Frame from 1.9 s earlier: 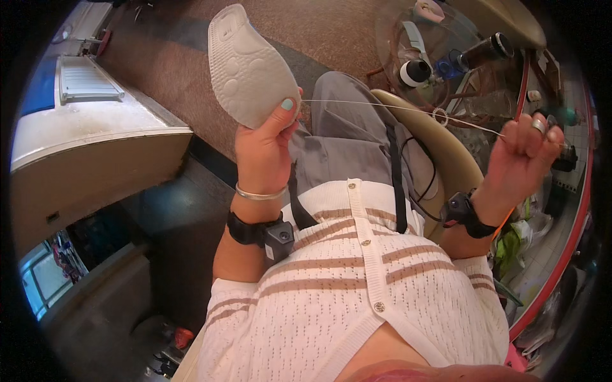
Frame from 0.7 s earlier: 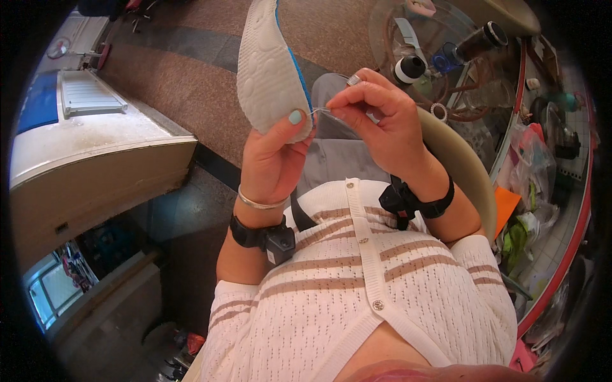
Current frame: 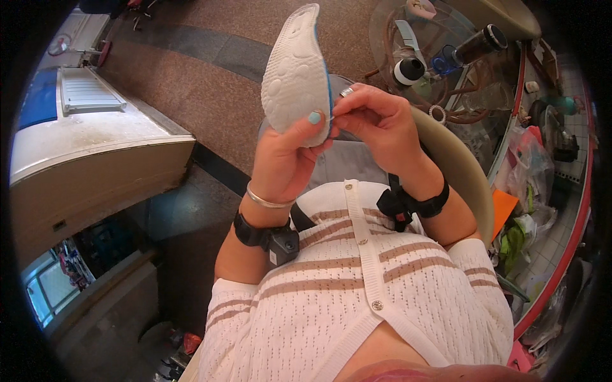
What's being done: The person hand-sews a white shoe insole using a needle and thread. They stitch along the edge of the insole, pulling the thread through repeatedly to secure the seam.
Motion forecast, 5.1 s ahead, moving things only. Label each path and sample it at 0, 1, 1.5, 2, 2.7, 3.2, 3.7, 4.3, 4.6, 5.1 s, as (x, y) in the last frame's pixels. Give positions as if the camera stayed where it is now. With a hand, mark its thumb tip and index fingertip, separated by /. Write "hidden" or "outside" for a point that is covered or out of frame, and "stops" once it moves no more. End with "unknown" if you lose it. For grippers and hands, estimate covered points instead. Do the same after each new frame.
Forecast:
white shoe insole with blue underside: (296, 79) (294, 83) (289, 79) (283, 77) (280, 72) (269, 67) (280, 70) (296, 77) (291, 72) (275, 70)
sewing needle with white thread: (333, 117) (334, 120) (336, 110) (371, 98) (425, 116) (323, 111) (325, 114) (328, 117) (333, 111) (430, 124)
left hand: (313, 117)/(320, 103) (311, 118)/(317, 103) (319, 116)/(319, 101) (314, 114)/(308, 99) (304, 112)/(304, 100) (292, 115)/(299, 106) (296, 117)/(302, 107) (309, 116)/(317, 108) (315, 118)/(314, 101) (304, 114)/(302, 100)
right hand: (340, 123)/(339, 115) (342, 127)/(333, 115) (346, 118)/(344, 101) (386, 95)/(388, 86) (443, 94)/(444, 83) (344, 119)/(339, 114) (345, 123)/(341, 118) (338, 122)/(336, 118) (341, 118)/(340, 109) (492, 102)/(483, 87)

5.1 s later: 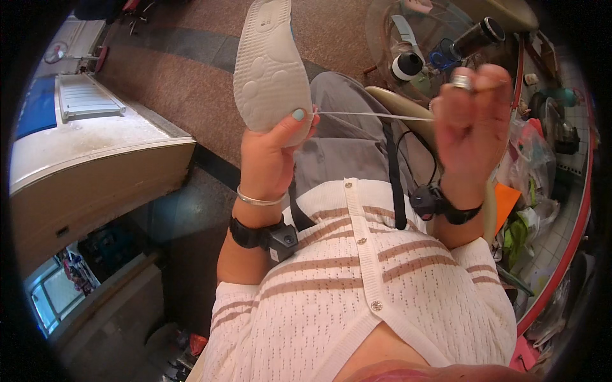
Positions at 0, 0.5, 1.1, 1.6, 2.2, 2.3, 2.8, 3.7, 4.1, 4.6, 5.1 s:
white shoe insole with blue underside: (271, 70) (277, 68) (276, 69) (289, 69) (292, 69) (290, 70) (255, 73) (280, 70) (295, 72) (299, 70) (286, 65)
sewing needle with white thread: (428, 118) (415, 114) (323, 104) (325, 113) (332, 114) (325, 115) (442, 128) (323, 112) (329, 116) (336, 118) (377, 103)
left hand: (301, 113)/(300, 98) (302, 112)/(300, 95) (292, 111)/(297, 101) (306, 115)/(312, 104) (315, 116)/(313, 97) (315, 117)/(313, 96) (288, 110)/(286, 97) (297, 115)/(301, 103) (311, 119)/(315, 106) (321, 116)/(315, 99) (312, 116)/(304, 93)
right hand: (491, 95)/(482, 80) (429, 89)/(427, 80) (341, 113)/(336, 108) (335, 119)/(332, 115) (340, 117)/(339, 110) (340, 118)/(339, 112) (502, 104)/(489, 90) (343, 115)/(338, 112) (338, 119)/(335, 116) (342, 112)/(343, 102) (383, 97)/(385, 93)

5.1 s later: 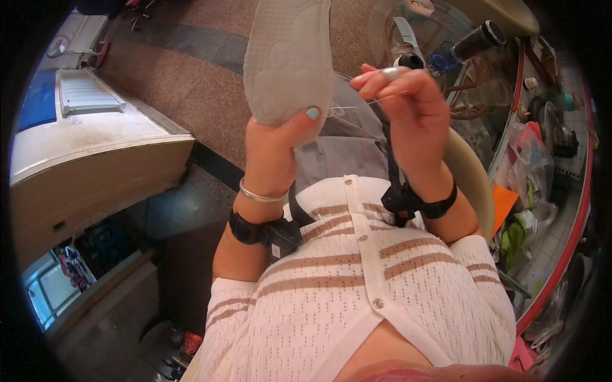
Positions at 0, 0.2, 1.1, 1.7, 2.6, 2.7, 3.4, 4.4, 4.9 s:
white shoe insole with blue underside: (289, 62) (279, 65) (280, 63) (288, 66) (317, 69) (315, 68) (317, 58) (303, 52) (281, 57)
sewing needle with white thread: (378, 100) (419, 114) (324, 100) (324, 111) (337, 122) (337, 120) (330, 108) (325, 99) (334, 115)
left hand: (314, 113)/(305, 90) (302, 111)/(293, 91) (294, 109)/(299, 99) (300, 115)/(304, 103) (327, 119)/(295, 85) (327, 118)/(293, 83) (318, 108)/(306, 84) (289, 105)/(293, 93) (279, 104)/(287, 93)
right hand: (385, 95)/(387, 90) (473, 88)/(462, 87) (346, 109)/(340, 104) (341, 116)/(338, 111) (342, 122)/(341, 113) (345, 118)/(346, 108) (342, 109)/(347, 108) (342, 111)/(337, 104) (346, 111)/(339, 103)

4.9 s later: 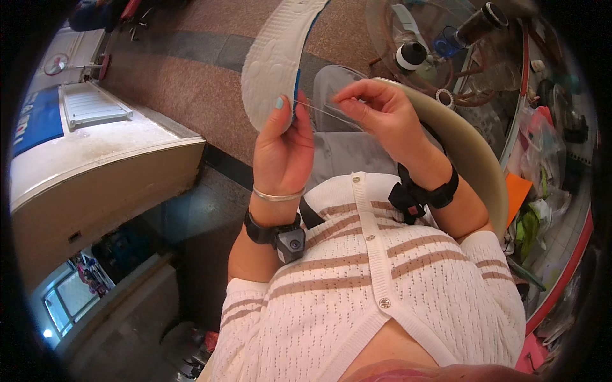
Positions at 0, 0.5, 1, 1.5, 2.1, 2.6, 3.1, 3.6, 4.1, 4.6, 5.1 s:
white shoe insole with blue underside: (275, 57) (289, 56) (303, 54) (319, 51) (316, 63) (283, 55) (292, 48) (300, 49) (328, 52) (315, 56) (298, 56)
sewing needle with white thread: (335, 112) (318, 101) (320, 106) (325, 105) (324, 102) (374, 127) (334, 103) (313, 102) (323, 107) (322, 108) (375, 91)
left hand: (278, 105)/(285, 93) (284, 105)/(293, 96) (292, 105)/(300, 98) (303, 104)/(304, 90) (314, 105)/(316, 93) (284, 99)/(287, 92) (280, 101)/(289, 91) (284, 102)/(297, 95) (305, 105)/(310, 94) (314, 109)/(308, 92) (298, 101)/(296, 90)
right hand: (346, 107)/(339, 99) (333, 110)/(327, 103) (335, 109)/(329, 103) (336, 107)/(330, 100) (338, 105)/(340, 96) (418, 101)/(414, 99) (349, 103)/(340, 92) (330, 107)/(322, 102) (331, 108)/(330, 102) (339, 105)/(340, 100) (388, 83)/(388, 80)

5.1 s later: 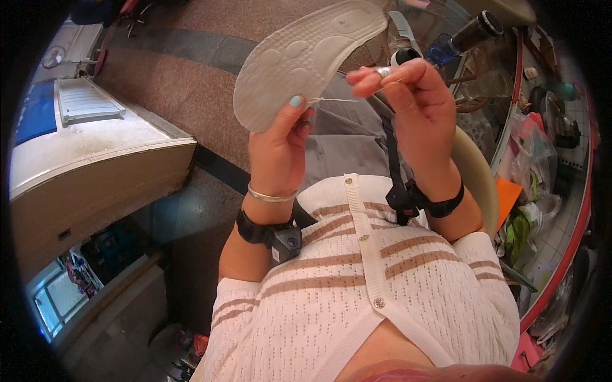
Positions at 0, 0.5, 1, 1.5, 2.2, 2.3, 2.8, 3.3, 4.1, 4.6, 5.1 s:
white shoe insole with blue underside: (297, 57) (286, 52) (296, 48) (311, 51) (317, 57) (312, 63) (298, 62) (294, 55) (292, 52) (312, 47) (321, 48)
sewing needle with white thread: (373, 94) (378, 103) (322, 108) (314, 107) (330, 105) (324, 103) (364, 112) (400, 95) (396, 115) (327, 104) (323, 110)
left hand: (296, 102)/(293, 91) (281, 99)/(280, 88) (280, 102)/(289, 91) (288, 105)/(297, 95) (309, 106)/(302, 87) (310, 106)/(302, 87) (293, 106)/(291, 95) (288, 101)/(288, 91) (283, 101)/(287, 91) (288, 104)/(299, 95) (293, 104)/(300, 97)
right hand: (386, 86)/(387, 83) (400, 93)/(392, 84) (336, 111)/(329, 105) (327, 111)/(321, 105) (338, 105)/(345, 96) (336, 106)/(341, 98) (410, 89)/(402, 84) (441, 82)/(440, 71) (420, 82)/(414, 73) (342, 109)/(337, 105) (335, 112)/(331, 107)

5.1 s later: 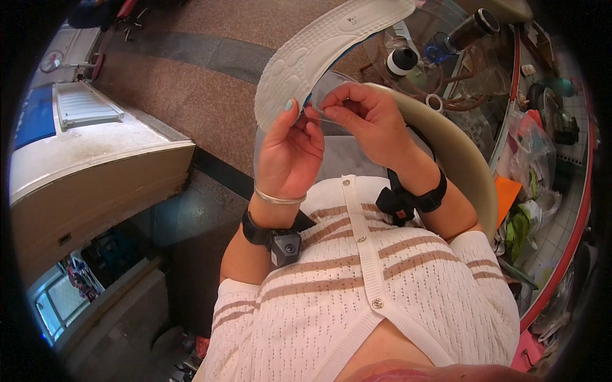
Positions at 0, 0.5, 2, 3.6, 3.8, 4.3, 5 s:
white shoe insole with blue underside: (315, 50) (326, 50) (313, 67) (336, 57) (330, 58) (311, 66) (305, 69)
sewing needle with white thread: (318, 112) (319, 111) (347, 100) (319, 109) (318, 110) (318, 106) (380, 112)
left hand: (288, 106)/(295, 99) (291, 109)/(303, 101) (318, 99)/(316, 90) (299, 108)/(310, 102) (296, 107)/(306, 104) (304, 110)/(306, 101) (294, 107)/(297, 103)
right hand: (330, 113)/(326, 108) (330, 111)/(327, 109) (366, 88)/(366, 87) (328, 108)/(323, 104) (328, 112)/(324, 107) (329, 111)/(332, 105) (430, 84)/(419, 77)

